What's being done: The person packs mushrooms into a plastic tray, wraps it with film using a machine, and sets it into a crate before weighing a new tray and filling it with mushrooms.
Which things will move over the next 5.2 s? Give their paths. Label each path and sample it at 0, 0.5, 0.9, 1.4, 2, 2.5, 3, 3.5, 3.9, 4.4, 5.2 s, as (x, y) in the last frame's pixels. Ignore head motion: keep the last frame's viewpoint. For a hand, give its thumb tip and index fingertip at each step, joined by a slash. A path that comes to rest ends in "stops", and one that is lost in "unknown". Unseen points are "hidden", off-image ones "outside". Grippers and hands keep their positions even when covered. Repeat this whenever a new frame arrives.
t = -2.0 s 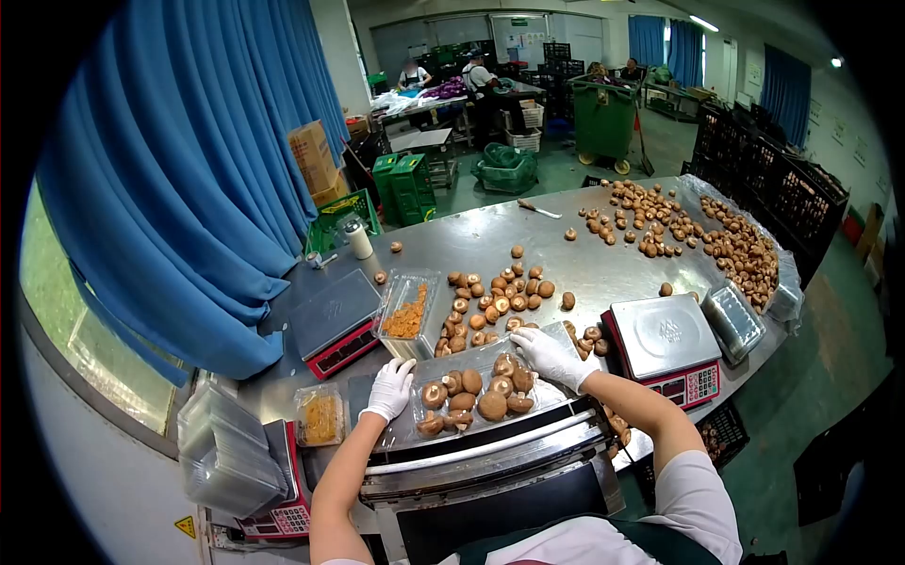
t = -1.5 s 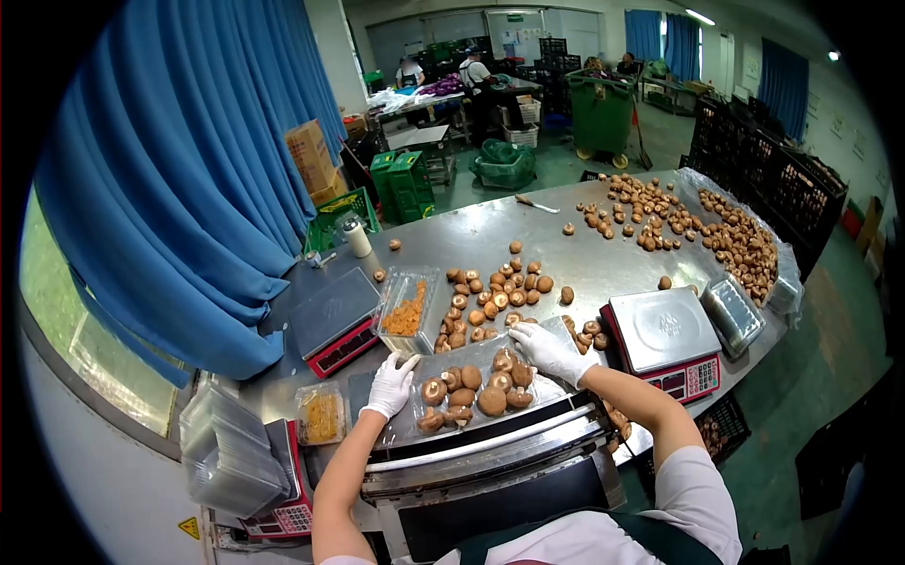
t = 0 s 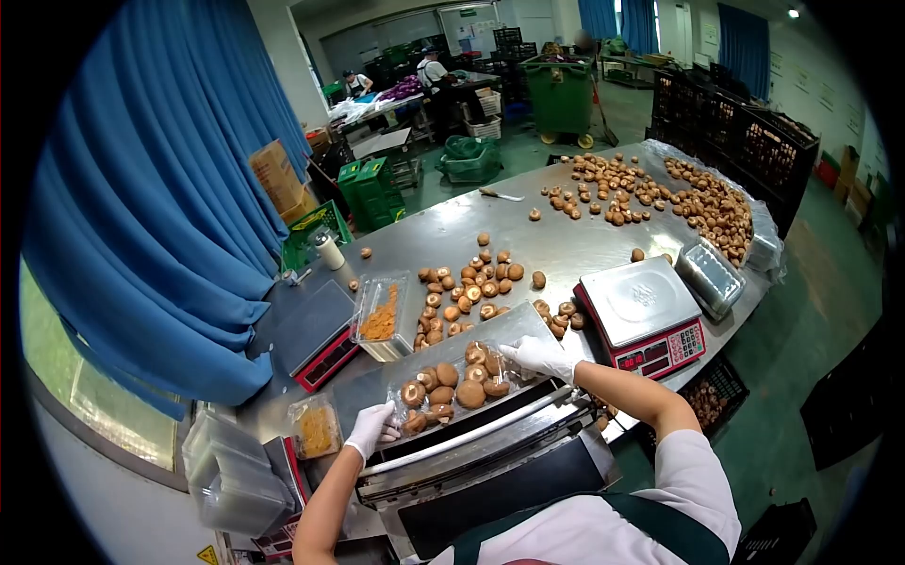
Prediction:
film-wrapped tray of mushrooms: (452, 386) (453, 387) (480, 444) (512, 504) (524, 516) (526, 534) (532, 546) (539, 543) (540, 546) (542, 548) (428, 548)
left hand: (390, 403)/(395, 414) (391, 398)/(396, 415) (403, 468)/(407, 470) (446, 519)/(448, 526) (462, 553)/(471, 555) (488, 543)/(500, 546) (491, 554)/(500, 562) (496, 555)/(508, 563) (504, 551)/(515, 559) (482, 550)/(489, 541) outside/(404, 554)
right hand: (497, 347)/(511, 366) (493, 350)/(513, 372) (540, 402)/(543, 411) (557, 464)/(563, 471) (583, 493)/(590, 497) (539, 498)/(530, 514) (538, 534)/(536, 548) (536, 503)/(530, 515) (550, 525)/(541, 548) (531, 523)/(511, 538) (498, 504)/(493, 502)

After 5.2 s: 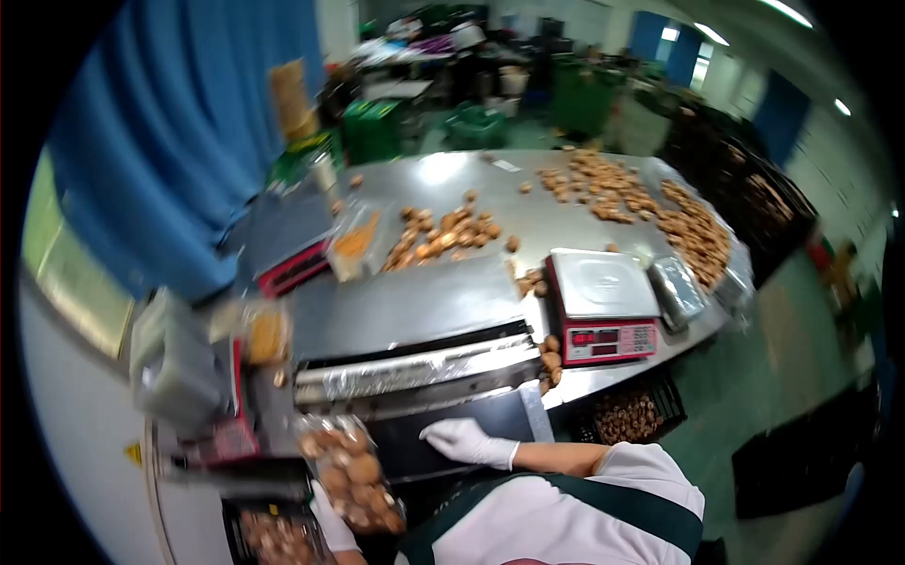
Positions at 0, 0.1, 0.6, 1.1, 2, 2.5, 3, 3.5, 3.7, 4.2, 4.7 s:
film-wrapped tray of mushrooms: (351, 473) (319, 492) outside outside hidden hidden hidden hidden hidden hidden hidden
clear plastic tray: hidden hidden hidden hidden hidden hidden (672, 280) (673, 285) (674, 284) (596, 293) (599, 292)
left hand: (310, 484)/(326, 476) (291, 509)/(303, 496) outside outside (255, 539)/(254, 547) (457, 407)/(448, 391) (531, 398)/(531, 404) (529, 396)/(530, 402) (528, 396)/(529, 403) (527, 397)/(528, 404) (520, 341)/(517, 341)
right hand: (430, 438)/(425, 436) (428, 436)/(424, 435) (434, 435)/(427, 434) (432, 433)/(426, 433) (429, 442)/(424, 438) (557, 385)/(549, 385) (673, 297)/(677, 290) (674, 298)/(673, 299) (675, 295)/(676, 297) (635, 305)/(634, 302) (635, 292)/(632, 292)

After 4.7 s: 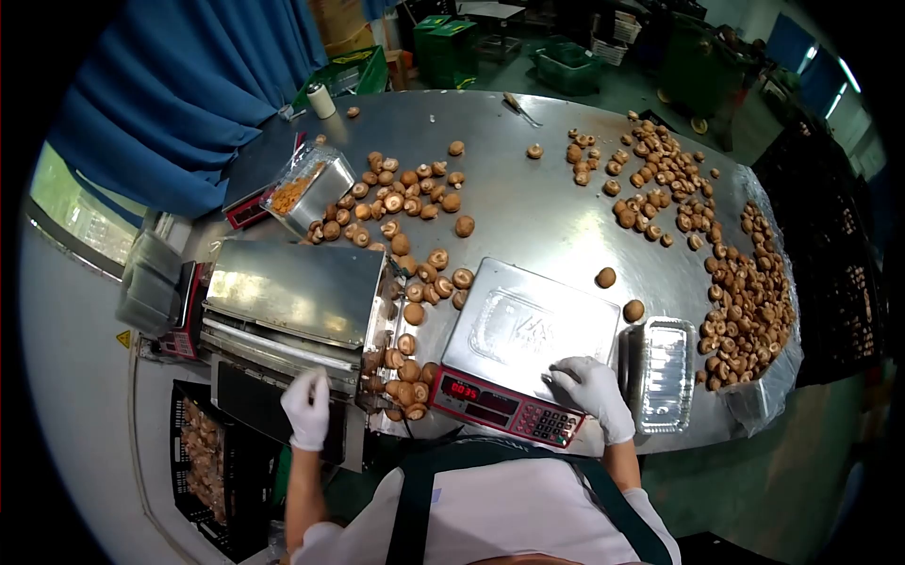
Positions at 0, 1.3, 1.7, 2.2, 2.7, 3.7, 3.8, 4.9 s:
handful of brown mushrooms: (402, 198) (418, 191) (413, 225) (412, 238) (415, 247) (421, 227) (421, 224) (539, 341)
left hand: (321, 377)/(322, 374) (404, 164)/(394, 162) (415, 208)/(413, 208) (365, 211)/(357, 217) (400, 229)/(389, 224) (410, 236)/(417, 199) (410, 235)/(415, 199) (525, 354)/(541, 299)
right hand: (554, 376)/(559, 370) (441, 176)/(454, 167) (430, 217)/(433, 203) (477, 253)/(476, 216) (447, 275)/(439, 226) (437, 248)/(434, 215) (437, 248)/(435, 216) (559, 373)/(569, 324)

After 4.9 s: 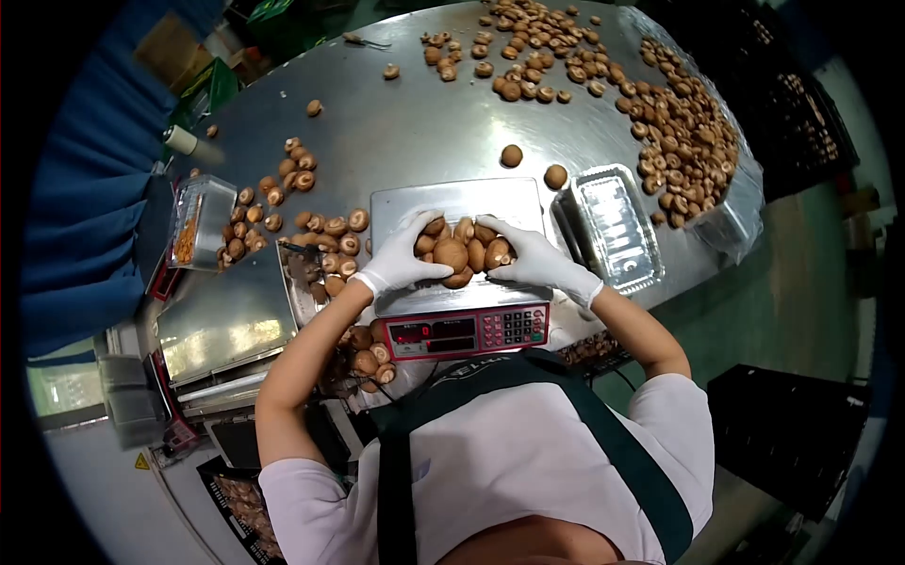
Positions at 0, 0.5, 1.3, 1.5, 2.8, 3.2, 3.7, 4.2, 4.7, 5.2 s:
single brown mushroom: hidden hidden hidden hidden (332, 264) (342, 256) (488, 227) (514, 219) stops
left hand: (447, 271)/(439, 207) (420, 271)/(404, 226) (317, 222)/(315, 222) (313, 221)/(311, 224) (343, 273)/(335, 267) (352, 261)/(335, 245) (460, 235)/(445, 206) (387, 227)/(386, 214) (382, 275)/(371, 260) (382, 279)/(380, 270)
right hand: (492, 274)/(480, 219) (501, 270)/(499, 225) (532, 245)/(534, 223) (537, 247)/(539, 224) (596, 321)/(595, 304) (514, 269)/(511, 247) (486, 248)/(486, 206) (525, 231)/(529, 202) (544, 235)/(547, 214) (532, 218)/(534, 220)

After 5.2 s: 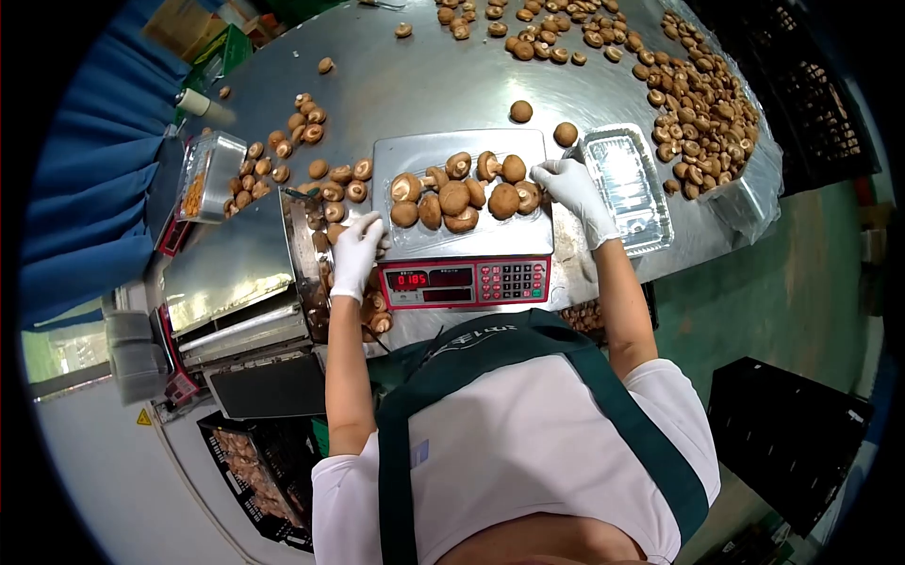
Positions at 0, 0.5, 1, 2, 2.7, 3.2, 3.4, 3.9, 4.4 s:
clear plastic tray: (464, 195) (394, 220) (237, 267) (225, 274) (225, 274) (223, 274) (221, 279) (224, 342) (272, 390)
handful of brown mushrooms: (457, 195) (388, 221) (234, 270) (218, 280) (218, 280) (217, 280) (215, 284) (218, 347) (267, 393)
single brown mushroom: (513, 168) (456, 189) (258, 244) (233, 262) (233, 262) hidden hidden hidden hidden
sheet of clear wrapping film: hidden hidden (253, 323) (248, 326) (233, 246) (239, 262) (236, 266) (238, 331) (283, 384)
left hand: (379, 223)/(379, 215) (320, 247)/(321, 235) (207, 295)/(209, 284) (197, 358)/(197, 356) (181, 259)/(174, 245) (178, 282)/(197, 284) (183, 292)/(194, 294) (189, 358)/(196, 368) (229, 395)/(234, 402)
right hand: (535, 169)/(539, 172) (475, 189)/(479, 201) (268, 241)/(283, 242) (283, 338)/(279, 331) (227, 227)/(220, 212) (248, 248)/(257, 256) (241, 264)/(253, 252) (251, 340)/(264, 336) (296, 383)/(310, 384)

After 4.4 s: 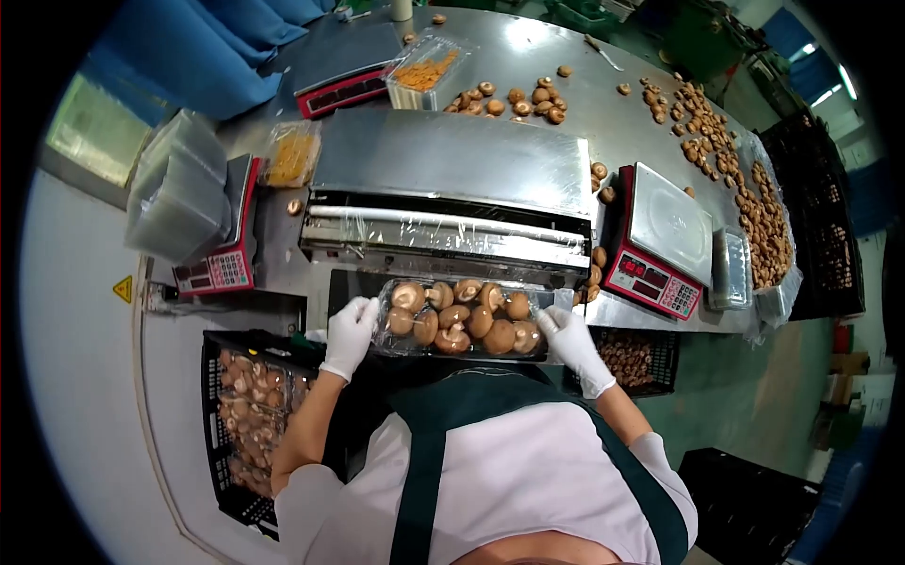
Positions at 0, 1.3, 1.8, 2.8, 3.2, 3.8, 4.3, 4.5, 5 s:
clear plastic tray: (461, 319) (433, 402) (386, 396) (248, 456) (250, 454) (243, 444) hidden hidden hidden
handful of brown mushrooms: (458, 319) (430, 410) (385, 403) (248, 456) (250, 454) (243, 444) hidden hidden hidden
sheet of clear wrapping film: (461, 319) (440, 396) (392, 391) (248, 456) (250, 454) (243, 444) hidden hidden hidden
left hand: (374, 304)/(370, 318) (382, 383)/(395, 378) (308, 416)/(316, 417) (251, 486)/(270, 483) (255, 483)/(272, 484) (240, 474)/(241, 474) (305, 278)/(303, 265) (456, 266)/(461, 253) (663, 298)/(667, 293)
right hand: (539, 314)/(542, 322) (407, 352)/(383, 386) (366, 361)/(361, 363) (390, 372)/(391, 387) (392, 371)/(393, 386) (398, 372)/(397, 387) (502, 336)/(490, 345) (590, 319)/(576, 325) (740, 279)/(735, 277)

